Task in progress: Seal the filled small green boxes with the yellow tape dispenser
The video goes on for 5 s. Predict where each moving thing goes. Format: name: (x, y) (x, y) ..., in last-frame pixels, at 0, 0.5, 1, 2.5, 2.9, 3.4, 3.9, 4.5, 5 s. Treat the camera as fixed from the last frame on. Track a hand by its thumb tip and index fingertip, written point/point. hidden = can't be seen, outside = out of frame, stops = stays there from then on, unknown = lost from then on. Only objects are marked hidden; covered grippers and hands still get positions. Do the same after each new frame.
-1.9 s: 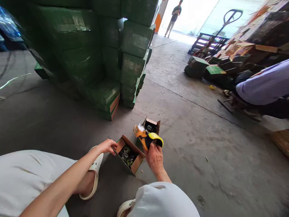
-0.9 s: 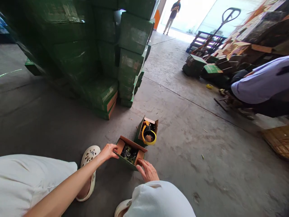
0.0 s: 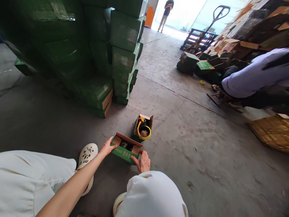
yellow tape dispenser: (144, 130) (144, 130) (144, 130) (143, 127) (141, 129) (126, 145) (126, 143) (124, 145) (124, 145)
left hand: (116, 146)/(113, 137) (116, 147)/(114, 137) (117, 151)/(125, 140) (120, 161)/(127, 143) (120, 159)/(126, 141) (121, 159)/(127, 144) (121, 158)/(127, 143) (106, 144)/(115, 132) (119, 130)/(121, 133)
right hand: (134, 155)/(139, 152) (134, 154)/(134, 147) (133, 157)/(130, 150) (135, 133)/(142, 132) (143, 132)/(143, 135) (127, 146)/(127, 148) (128, 140)/(129, 146) (125, 143)/(127, 149) (125, 144)/(128, 149)

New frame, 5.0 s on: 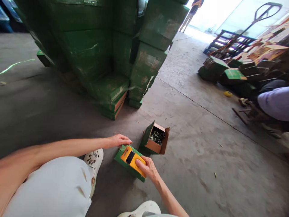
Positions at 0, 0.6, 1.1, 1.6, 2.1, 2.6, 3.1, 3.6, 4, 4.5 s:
left hand: (131, 143)/(131, 144) (129, 146)/(131, 147) (128, 145)/(129, 145) (117, 122)/(117, 122) (119, 137)/(123, 133) (121, 141)/(120, 139) (121, 151)/(119, 147) (119, 143)/(119, 139) (123, 147)/(132, 144) (125, 143)/(125, 143)

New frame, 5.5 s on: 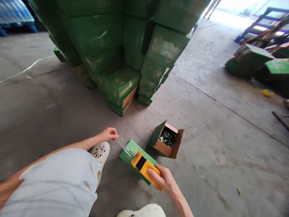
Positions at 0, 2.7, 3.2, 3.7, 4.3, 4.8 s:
right hand: (148, 169)/(155, 178) (144, 165)/(153, 173) (144, 165)/(153, 173) (145, 164)/(154, 173) stops

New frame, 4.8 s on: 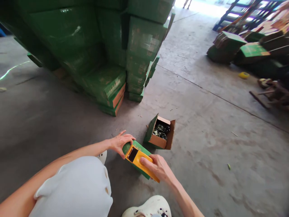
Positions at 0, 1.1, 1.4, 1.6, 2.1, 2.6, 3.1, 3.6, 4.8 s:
yellow tape dispenser: (141, 162) (149, 166) (151, 168) (150, 168) (149, 168) (138, 167) (151, 177) (148, 178) hidden
small green cardboard box: (137, 159) (139, 158) (139, 158) (139, 158) (140, 159) (128, 159) (130, 158) (126, 158) (127, 159)
left hand: (125, 159)/(132, 145) (128, 156)/(130, 147) (128, 156)/(134, 143) (128, 156)/(136, 141) (131, 166)/(143, 148) (119, 165)/(132, 147) (123, 165)/(132, 147) (134, 176)/(143, 156) (125, 175)/(141, 157)
right hand: (142, 157)/(149, 167) (148, 163)/(156, 173) (150, 165)/(157, 175) (150, 164)/(156, 174) (148, 163)/(155, 171) (136, 161)/(141, 166) (152, 175)/(157, 184) (148, 172)/(155, 181) unknown

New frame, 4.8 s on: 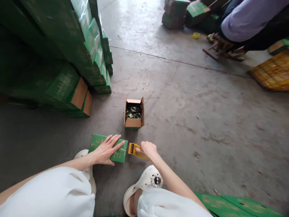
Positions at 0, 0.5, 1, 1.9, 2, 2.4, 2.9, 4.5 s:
yellow tape dispenser: hidden (139, 142) (127, 154) (121, 138) (121, 141) (129, 182) (114, 171) (130, 163)
small green cardboard box: (108, 149) (108, 148) (109, 150) (110, 153) (110, 153) (110, 153) (110, 153) (116, 147)
left hand: (113, 163)/(122, 141) (110, 152)/(110, 133) unknown

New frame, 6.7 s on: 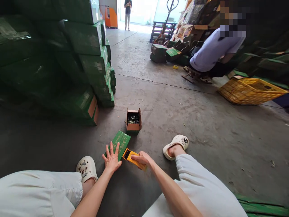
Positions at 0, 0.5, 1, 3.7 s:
yellow tape dispenser: (135, 159) (126, 154) (117, 148) hidden
small green cardboard box: (119, 145) (114, 138) (111, 137) (111, 147)
left hand: (119, 161)/(118, 143) (106, 148)/(103, 136) (112, 151)/(100, 137) (110, 161)/(102, 145)

